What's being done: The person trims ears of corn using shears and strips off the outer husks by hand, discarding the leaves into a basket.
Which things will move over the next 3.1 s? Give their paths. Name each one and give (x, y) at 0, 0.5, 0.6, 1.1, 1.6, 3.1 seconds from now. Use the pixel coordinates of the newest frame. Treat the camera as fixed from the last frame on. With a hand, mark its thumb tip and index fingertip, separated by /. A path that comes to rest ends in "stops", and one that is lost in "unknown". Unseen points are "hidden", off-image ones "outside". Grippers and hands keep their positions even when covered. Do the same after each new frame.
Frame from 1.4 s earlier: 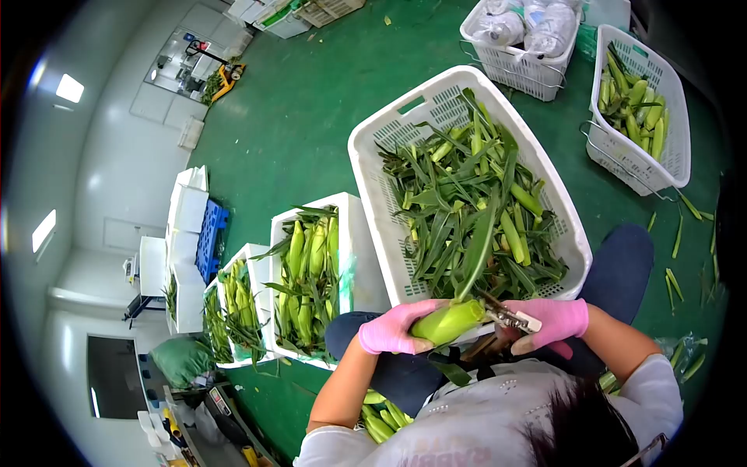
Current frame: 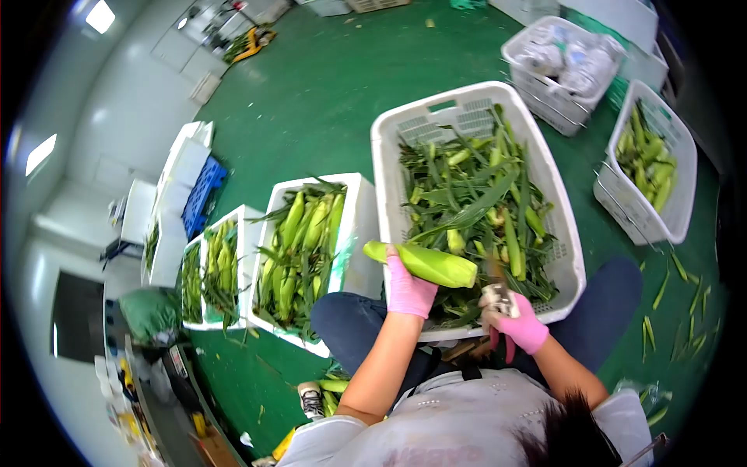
green ear of corn: (425, 265) (413, 295) (388, 304) (356, 348) hidden hidden
metal shears with red handles: (498, 301) (475, 282) (499, 259) (404, 306) (507, 225) (492, 276)
long green husk leaf: hidden hidden (471, 306) (508, 230) stops
left hand: (392, 247)/(416, 243) (392, 270)/(415, 263) (365, 278)/(393, 270) (332, 330)/(351, 323) (359, 451)/(352, 455) (366, 218)/(404, 191)
right hand: (490, 315)/(490, 304) (468, 292)/(470, 268) (491, 272)/(492, 248) (395, 326)/(395, 309) (504, 230)/(504, 205) (472, 311)/(473, 268)

